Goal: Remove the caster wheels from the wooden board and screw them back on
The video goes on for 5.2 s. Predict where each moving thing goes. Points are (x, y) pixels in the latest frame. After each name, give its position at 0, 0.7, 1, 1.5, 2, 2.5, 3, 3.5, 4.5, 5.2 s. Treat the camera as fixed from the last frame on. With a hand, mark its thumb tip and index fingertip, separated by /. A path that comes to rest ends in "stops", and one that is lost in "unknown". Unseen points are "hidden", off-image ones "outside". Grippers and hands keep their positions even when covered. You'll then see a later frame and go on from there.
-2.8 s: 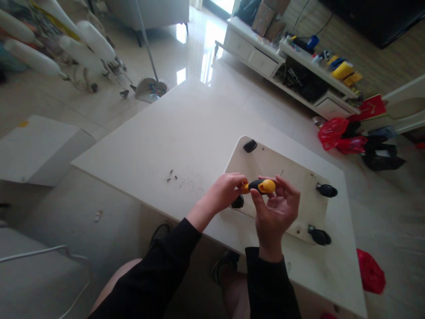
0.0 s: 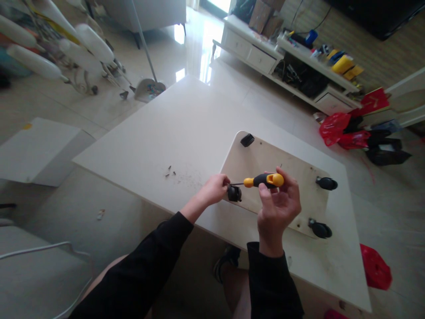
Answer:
yellow and black screwdriver: (262, 181) (258, 183) (256, 187) (256, 188) (257, 187) stops
right hand: (260, 184)/(276, 170) (256, 188)/(273, 180) (254, 190)/(272, 182) (255, 192)/(273, 184) (256, 190)/(271, 184) (256, 190)/(276, 183) (262, 191)/(278, 182) (255, 188)/(273, 184) (256, 189)/(276, 183) (261, 192)/(279, 181)

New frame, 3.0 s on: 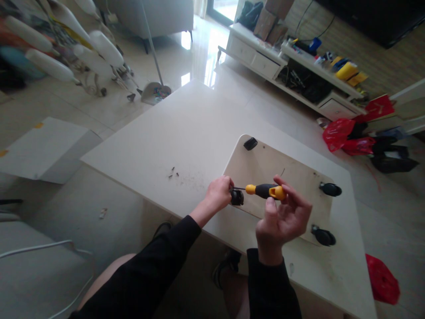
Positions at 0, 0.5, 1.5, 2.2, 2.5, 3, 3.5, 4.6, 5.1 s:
right hand: (265, 195)/(282, 186) (258, 192)/(277, 188) (259, 193)/(279, 187) (264, 195)/(283, 186) (255, 192)/(280, 184) (261, 198)/(285, 188) (269, 197)/(296, 189) (263, 197)/(290, 188) (268, 198)/(293, 189)

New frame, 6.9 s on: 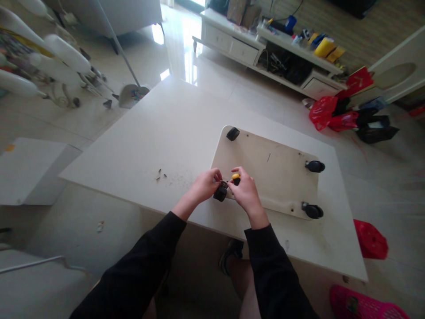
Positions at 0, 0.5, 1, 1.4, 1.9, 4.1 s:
yellow and black screwdriver: (236, 179) (234, 179) (234, 179) (234, 180) (234, 179) (273, 193)
black caster wheel: (220, 191) (220, 193) (221, 193) (220, 191) (221, 189) (140, 144)
small dark screw: (224, 183) (223, 183) (224, 184) (179, 177) hidden hidden
left hand: (219, 184)/(221, 183) (221, 185)/(220, 186) (221, 185)/(220, 187) (178, 177)/(175, 179) (184, 177)/(184, 182) (213, 159)/(211, 153)
right hand: (230, 182)/(230, 172) (228, 182)/(228, 173) (229, 181)/(228, 173) (230, 182)/(228, 173) (230, 182)/(229, 172) (268, 201)/(271, 189)

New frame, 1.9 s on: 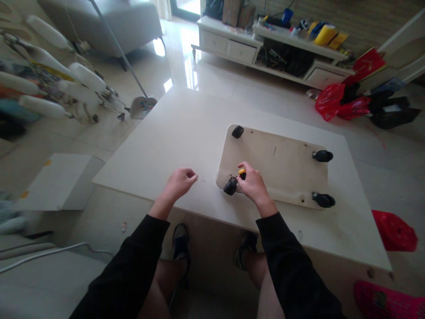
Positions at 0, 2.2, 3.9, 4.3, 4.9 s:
yellow and black screwdriver: (242, 174) (280, 183) (392, 219) (362, 203) (285, 185)
black caster wheel: (230, 185) (155, 149) stops
pale wooden board: (274, 165) (274, 165) (247, 160) (250, 158) (255, 155)
black caster wheel: (324, 200) (324, 200) (235, 193) (236, 189) (237, 183)
left hand: (196, 175)/(196, 180) (221, 156)/(219, 151) (228, 162)/(224, 158) unknown
right hand: (239, 177)/(237, 168) (276, 191)/(278, 180) (394, 214)/(400, 207) (365, 202)/(368, 192) (279, 187)/(289, 174)

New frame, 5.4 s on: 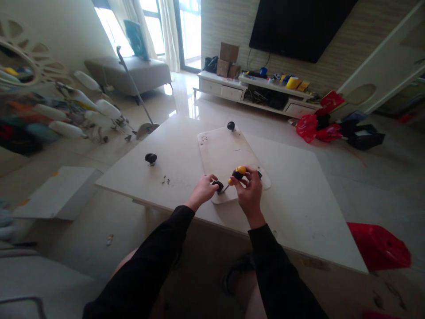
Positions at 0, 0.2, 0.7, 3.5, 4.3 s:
left hand: (215, 186)/(218, 181) (217, 186)/(219, 181) (222, 188)/(226, 183) (226, 188)/(226, 188) (226, 187)/(227, 188)
right hand: (231, 177)/(240, 168) (233, 178)/(243, 169) (231, 178)/(240, 169) (296, 251)/(309, 231) (226, 178)/(233, 168)

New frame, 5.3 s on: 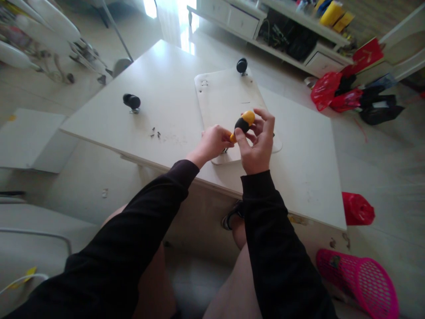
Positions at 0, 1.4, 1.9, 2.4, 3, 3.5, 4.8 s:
right hand: (234, 130)/(251, 107) (229, 130)/(250, 109) (233, 126)/(247, 116) (236, 125)/(250, 116) (232, 127)/(245, 118) stops

